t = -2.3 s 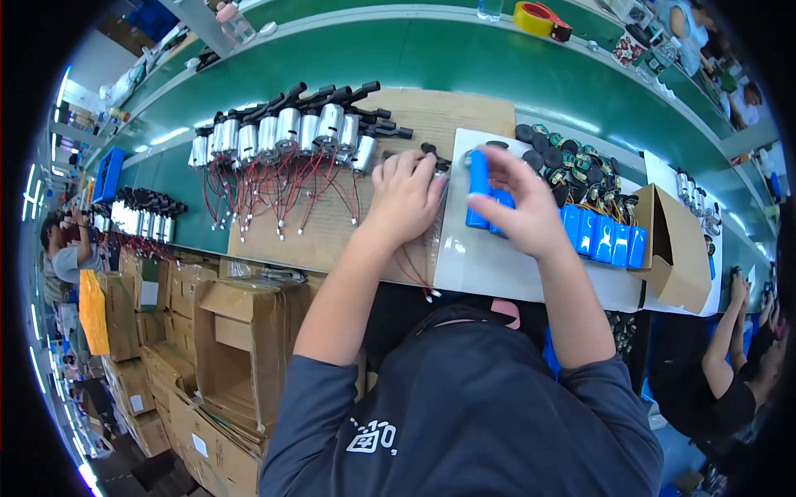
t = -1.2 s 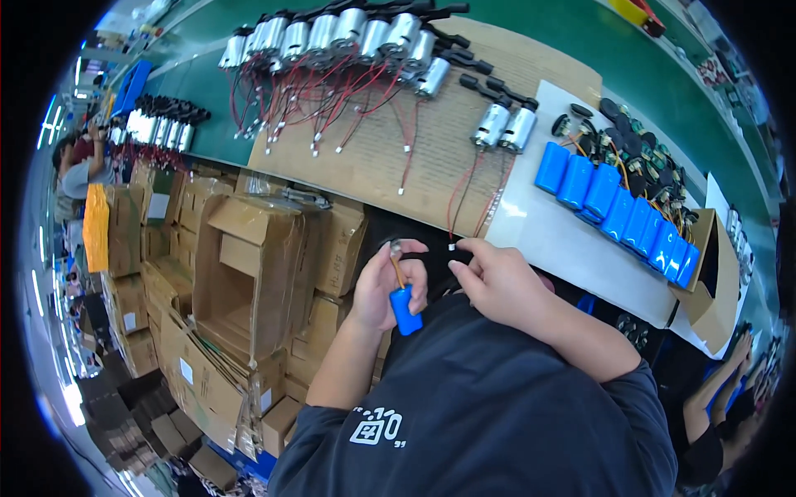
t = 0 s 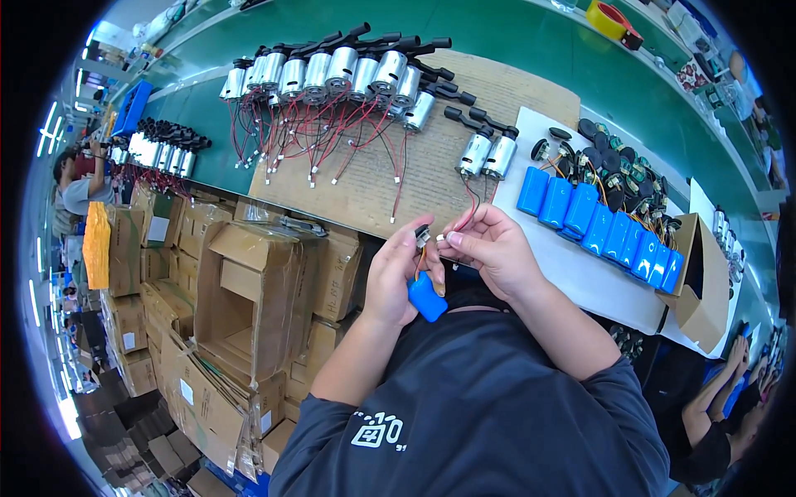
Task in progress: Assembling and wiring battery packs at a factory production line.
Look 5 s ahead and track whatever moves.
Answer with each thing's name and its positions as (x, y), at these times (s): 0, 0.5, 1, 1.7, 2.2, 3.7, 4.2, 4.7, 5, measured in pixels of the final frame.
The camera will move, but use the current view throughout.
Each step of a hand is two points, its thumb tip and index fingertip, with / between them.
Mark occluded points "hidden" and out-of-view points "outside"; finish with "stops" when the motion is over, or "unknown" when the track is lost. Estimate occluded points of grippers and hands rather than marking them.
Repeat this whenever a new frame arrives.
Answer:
blue battery pack with round circuit board: (427, 298) (439, 283) (441, 260) hidden hidden (409, 214) (416, 228) (416, 230) (410, 220)
blue battery pack with round circuit board: hidden hidden hidden hidden hidden (545, 214) (565, 226) (600, 233) (555, 285)
left hand: (393, 227)/(428, 214) (419, 226)/(434, 205) (420, 224)/(421, 201) (425, 223)/(418, 196) (404, 219)/(408, 198) (403, 149)/(417, 158) (418, 158)/(410, 163) (416, 158)/(410, 165) (408, 156)/(400, 153)
right hand: (453, 235)/(457, 224) (451, 228)/(454, 217) (450, 215)/(451, 211) (447, 212)/(451, 207) (420, 213)/(414, 213) (543, 158)/(544, 140) (540, 149)/(547, 143) (665, 172)/(650, 163) (572, 203)/(558, 206)

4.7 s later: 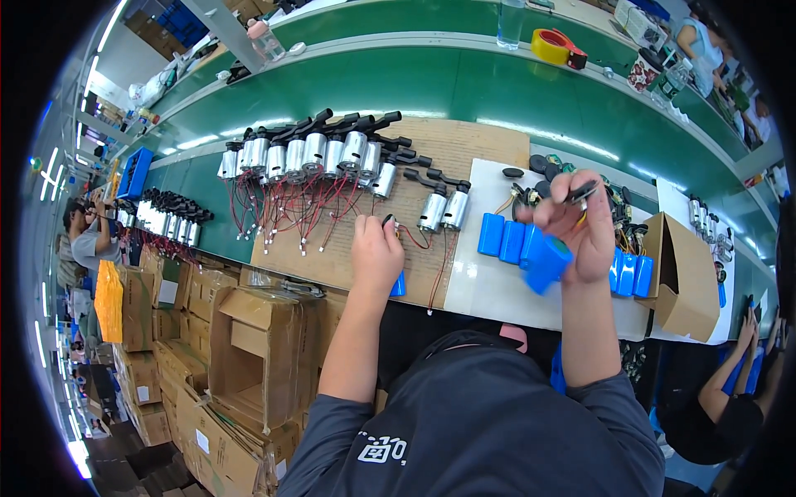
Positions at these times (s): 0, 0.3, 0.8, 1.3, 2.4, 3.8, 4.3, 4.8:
blue battery pack with round circuit board: (398, 283) (391, 276) (386, 267) stops
blue battery pack with round circuit board: (545, 261) (520, 314) (421, 365) (409, 357) (435, 302) (440, 294) stops
left hand: (389, 221)/(385, 228) (381, 221)/(374, 218) (404, 320)/(424, 313) (383, 309)/(404, 307) (419, 273)/(411, 251) (427, 260)/(427, 249) stops
right hand: (598, 189)/(580, 185) (522, 239)/(509, 245) (421, 313)/(419, 306) (443, 310)/(435, 307) (440, 267)/(440, 272) stops

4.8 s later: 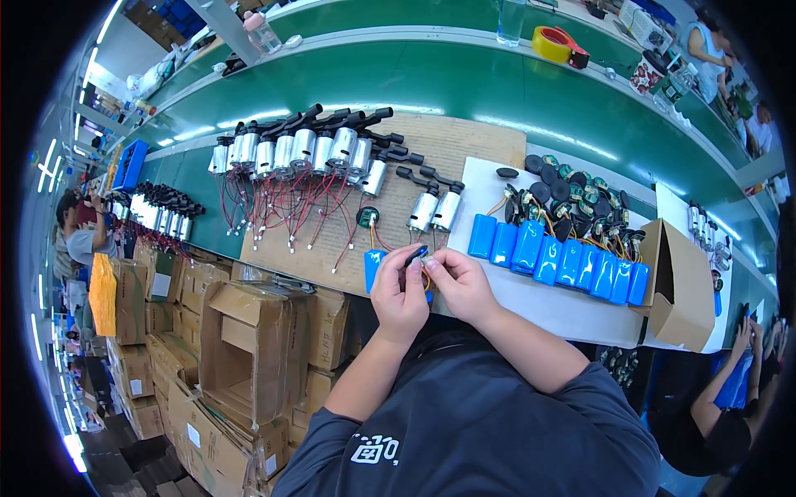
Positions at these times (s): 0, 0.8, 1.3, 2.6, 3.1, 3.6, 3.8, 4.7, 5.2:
blue battery pack with round circuit board: (373, 267) (373, 267) hidden hidden (514, 382) (707, 334) (702, 305) stops
blue battery pack with round circuit board: (429, 297) (417, 300) hidden hidden (545, 372) (715, 357) (719, 321) (708, 314) (705, 312)
pair of silver motors with red wires: (434, 211) (434, 211) (426, 199) (349, 169) (559, 57) (743, 222) (730, 236) (714, 237) (712, 236)
left hand: (413, 260)/(414, 246) (398, 261)/(394, 249) (418, 247)/(401, 229) (337, 148)/(364, 107) (571, 7)/(573, 13) (754, 214)/(749, 212) (742, 237)/(739, 235) (718, 236)/(713, 217) (716, 231)/(708, 212)

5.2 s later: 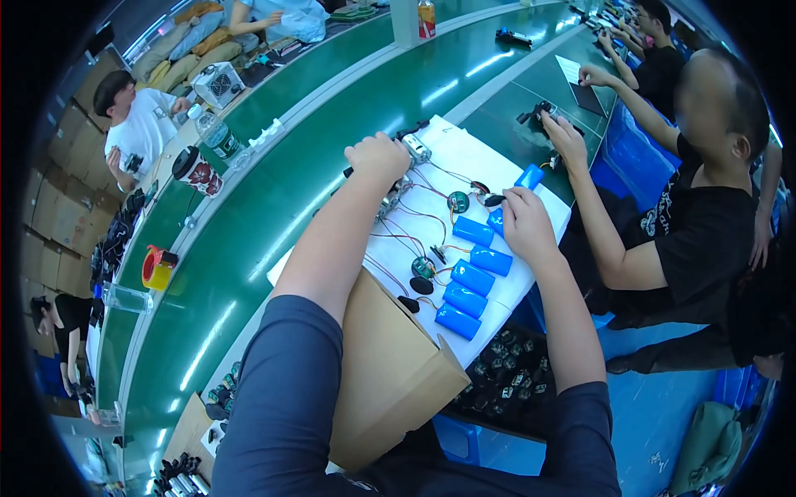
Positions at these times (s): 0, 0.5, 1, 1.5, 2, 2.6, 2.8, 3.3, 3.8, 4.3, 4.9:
pair of silver motors with red wires: hidden hidden hidden hidden (187, 453) (184, 454) (185, 459) (186, 462) (194, 448) (205, 452) (202, 459)
left hand: (404, 145)/(379, 145) (404, 150)/(402, 138) (235, 404)/(227, 387) (173, 482)/(167, 488) (174, 478)/(177, 483) (171, 476)/(174, 481) (174, 479)/(177, 483) (171, 477)/(176, 481) (190, 470)/(164, 461) (192, 470)/(174, 461) (179, 467)/(175, 465)
right hand: (504, 205)/(507, 191) (509, 197)/(508, 198) (504, 172)/(514, 165) (222, 426)/(214, 393) (177, 462)/(181, 441) (186, 467)/(173, 438) (183, 474)/(178, 452) (174, 465)/(173, 459) (190, 464)/(183, 446) (194, 457)/(191, 446) (186, 460)/(182, 455)

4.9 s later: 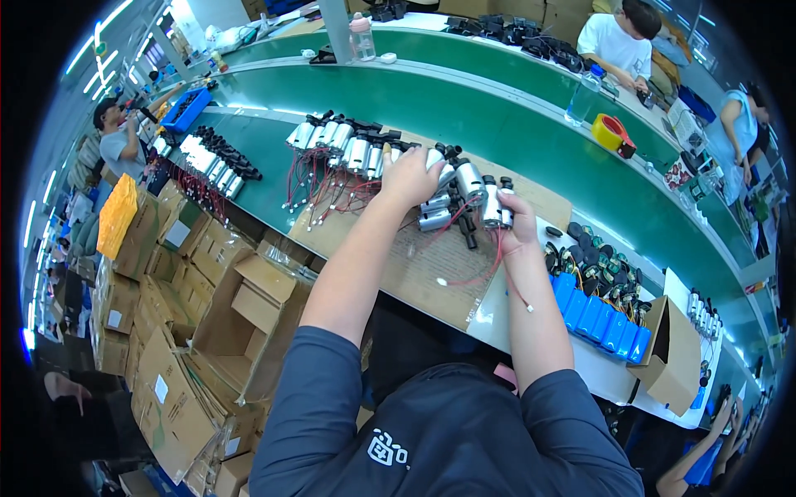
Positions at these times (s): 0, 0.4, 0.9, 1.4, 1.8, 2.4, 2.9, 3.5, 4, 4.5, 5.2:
pair of silver motors with red wires: (498, 207) (480, 205) (487, 259) (496, 257) (501, 244) (494, 253) stops
blue battery pack with round circuit board: (537, 287) (537, 287) (537, 287) (537, 287) (537, 287) (547, 284) (537, 298) (530, 291) (499, 227) (526, 351) (522, 330)
blue battery pack with round circuit board: (543, 283) (543, 283) (543, 283) (543, 283) (543, 283) (544, 274) (545, 269) (525, 232) (503, 199) (531, 333) hidden
left hand: (440, 161)/(423, 151) (450, 183)/(446, 176) (466, 273)/(464, 248) (493, 308)/(495, 261) (513, 268)/(522, 242) (533, 279)/(529, 261) (521, 319)/(526, 289) (520, 310)/(541, 280) (487, 214)/(497, 201) (520, 374)/(542, 332) (478, 350)/(491, 340)
right hand: (496, 186)/(488, 177) (483, 187)/(483, 166) (475, 247)/(487, 234) (504, 247)/(512, 245) (559, 259)/(562, 246) (553, 270)/(554, 256) (546, 294)/(539, 278) (556, 313)/(560, 283) (556, 306)/(558, 277) (546, 299)/(513, 295) (510, 291)/(517, 295)

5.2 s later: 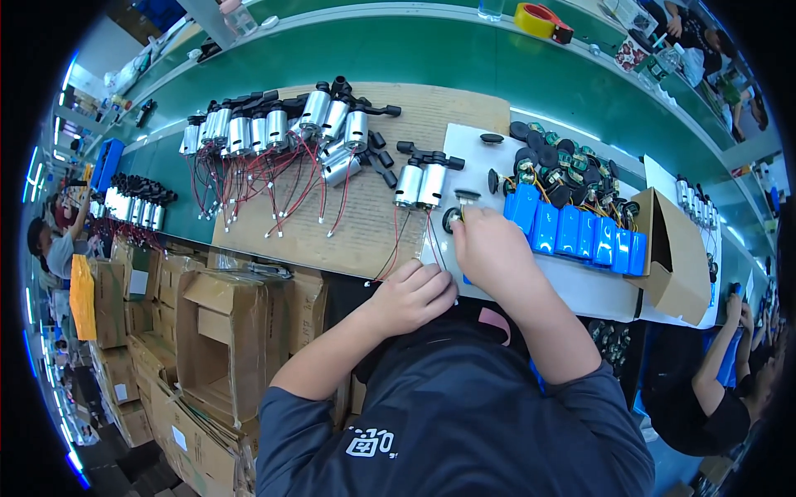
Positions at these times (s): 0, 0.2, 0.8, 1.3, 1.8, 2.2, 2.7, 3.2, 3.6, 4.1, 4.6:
blue battery pack with round circuit board: (481, 269) (478, 262) (456, 275) (444, 269) (440, 269) (440, 270) (441, 269) (441, 265) (427, 276) (434, 286) (432, 260)
left hand: (441, 300)/(451, 287) (451, 289)/(456, 279) (435, 247)/(441, 242) (424, 233)/(439, 240) (420, 230)/(436, 238) unknown
right hand: (458, 224)/(469, 225) (468, 213)/(482, 213) (452, 221)/(450, 208) (444, 228)/(439, 204) (439, 232)/(438, 208) (440, 231)/(438, 207) (438, 236)/(437, 212) (433, 243)/(428, 218) (426, 242)/(423, 218) (429, 245)/(427, 224) (446, 214)/(445, 199)

